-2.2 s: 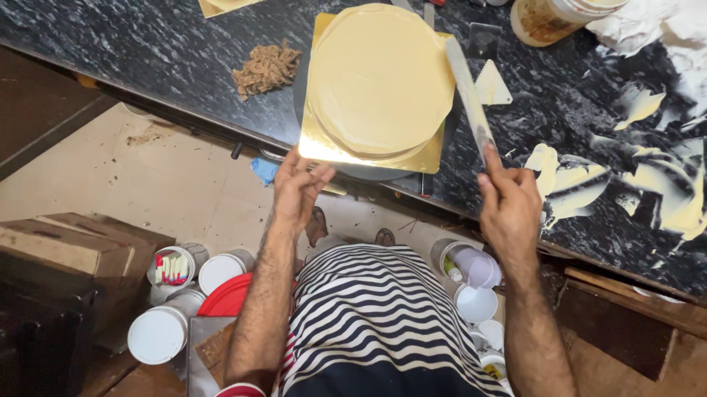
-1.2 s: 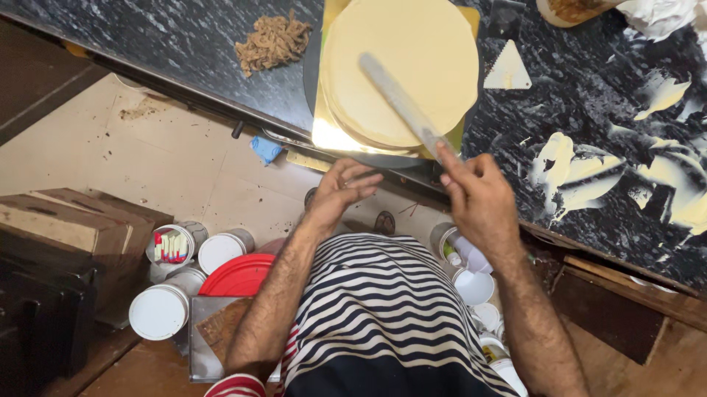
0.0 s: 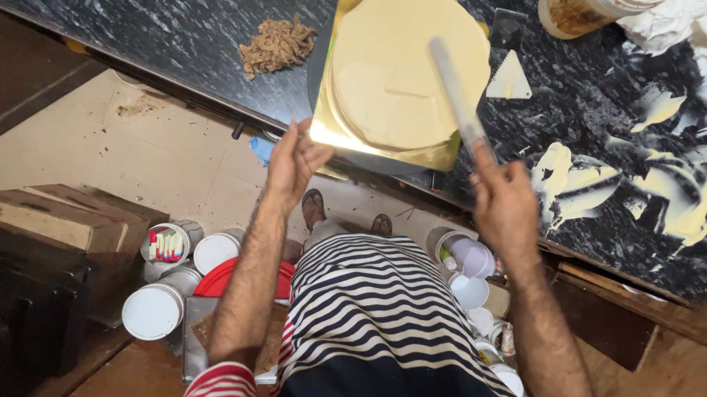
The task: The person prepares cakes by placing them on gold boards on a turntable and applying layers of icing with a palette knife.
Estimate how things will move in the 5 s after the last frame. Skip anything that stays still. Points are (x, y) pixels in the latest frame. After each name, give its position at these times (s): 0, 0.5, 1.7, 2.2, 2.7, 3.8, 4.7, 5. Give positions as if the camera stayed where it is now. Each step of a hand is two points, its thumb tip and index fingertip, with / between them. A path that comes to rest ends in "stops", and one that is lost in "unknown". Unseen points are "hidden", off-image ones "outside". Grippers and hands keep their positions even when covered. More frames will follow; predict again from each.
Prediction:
large iced cake on gold board: (407, 73) (413, 63) (410, 61) (418, 66) (378, 57) (389, 59) (391, 94) (380, 101)
grey round turntable: (391, 93) (399, 84) (395, 77) (402, 86) (384, 79) (398, 80) (425, 98) (425, 98)
blue-handled palette knife: (466, 119) (463, 121) (449, 123) (389, 144) (600, 175) (587, 199) (569, 182) (569, 182)
white triangular icing comb: (509, 79) (509, 79) (509, 79) (509, 79) (509, 79) (509, 79) (509, 79) (529, 84)
left hand: (292, 125)/(312, 122) (316, 83)/(323, 94) (377, 166)/(365, 128) (383, 216)/(389, 175) (330, 149)/(329, 135) (338, 141)/(343, 129) (331, 151)/(337, 141) (336, 155)/(334, 141)
right hand: (469, 179)/(472, 146) (473, 178)/(473, 145) (456, 184)/(458, 149) (408, 203)/(407, 168) (539, 226)/(565, 209) (566, 224)/(580, 215) (530, 141)/(547, 123) (519, 111)/(537, 91)

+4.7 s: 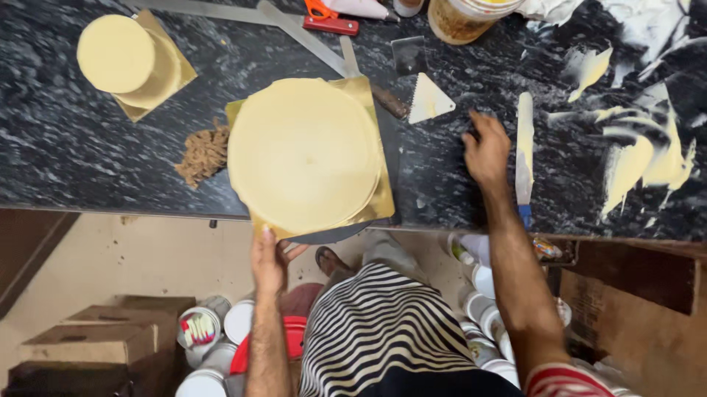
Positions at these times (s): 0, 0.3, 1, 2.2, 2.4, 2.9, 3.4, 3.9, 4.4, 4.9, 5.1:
large iced cake on gold board: (306, 154) (300, 164) (305, 144) (306, 142) (306, 139) (309, 136) (315, 135) (314, 146) (310, 159) (286, 146) (289, 130)
blue-handled palette knife: (524, 168) (524, 168) (524, 168) (524, 168) (524, 168) (524, 168) (524, 168) (524, 168) (524, 168) (550, 152) (552, 170)
white triangular icing comb: (429, 100) (434, 90) (431, 95) (433, 101) (432, 108) (426, 141) (432, 178) (460, 130) (349, 70) stops
left hand: (265, 230)/(275, 214) (268, 233)/(270, 217) (264, 222)/(273, 207) (266, 218)/(271, 202) (265, 215)/(271, 199) (270, 217)/(274, 198) (272, 213)/(278, 195) (264, 215)/(270, 198) (265, 223)/(264, 206) (233, 206)/(242, 192) (222, 192)/(239, 179)
right hand: (466, 138)/(474, 116) (448, 111)/(454, 88) (428, 127)/(425, 106) (414, 122)/(466, 100) (414, 130)/(463, 104) (412, 184)/(435, 141) (421, 220)/(435, 173) (458, 146)/(453, 138) (442, 131)/(452, 112) (543, 209)/(560, 185) (535, 205)/(551, 190)

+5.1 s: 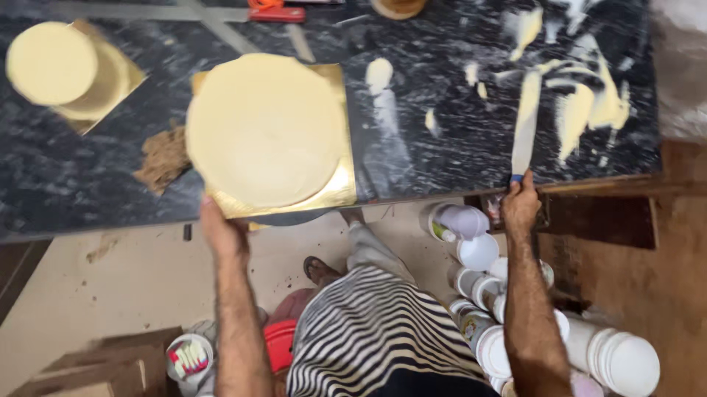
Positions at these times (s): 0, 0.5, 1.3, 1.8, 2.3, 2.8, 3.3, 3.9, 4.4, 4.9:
large iced cake on gold board: (266, 132) (280, 127) (289, 122) (293, 114) (309, 131) (326, 123) (327, 116) (317, 120) (320, 117) (327, 121)
grey round turntable: (276, 148) (276, 148) (276, 148) (276, 148) (276, 148) (276, 148) (276, 148) (276, 148) (310, 134) (323, 134)
blue-handled palette knife: (523, 146) (433, 112) (435, 152) (527, 141) (530, 132) stops
clear rectangular scraper: (383, 35) (383, 35) (383, 35) (383, 35) (383, 35) (404, 9) (423, 171) (375, 193) (426, 168) (419, 143)
left hand: (206, 199)/(222, 185) (220, 195)/(232, 183) (237, 190)/(243, 179) (238, 185)/(240, 175) (259, 199)/(270, 189) (269, 199)/(278, 186) (288, 196)/(285, 183) (279, 193)/(281, 181) (332, 215)/(308, 198) (312, 222)/(292, 191)
right hand: (511, 179)/(524, 163) (458, 153)/(460, 132) (459, 195)/(464, 175) (528, 188)/(535, 169) (395, 46)/(430, 35) (411, 30)/outside (434, 170)/(437, 151) (388, 172)/(388, 174) (440, 174)/(464, 138) (445, 159)/(438, 147)

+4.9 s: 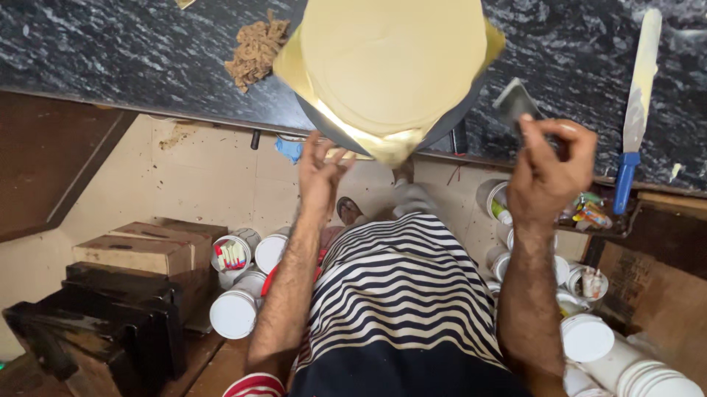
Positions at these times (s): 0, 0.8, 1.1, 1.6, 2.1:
large iced cake on gold board: (391, 53) (388, 68) (389, 70) (387, 74) (374, 79)
grey round turntable: (387, 68) (385, 83) (387, 83) (389, 86) (382, 91)
clear rectangular scraper: (517, 107) (489, 113) (491, 111) (488, 112) (479, 115)
left hand: (346, 170)/(332, 130) (356, 189)/(335, 146) (383, 207)/(383, 159) (385, 222)/(385, 173) (348, 203)/(322, 163)
right hand: (532, 133)/(530, 116) (495, 133)/(488, 119) (494, 134)/(490, 120) (493, 135)/(488, 120) (481, 141)/(479, 124)

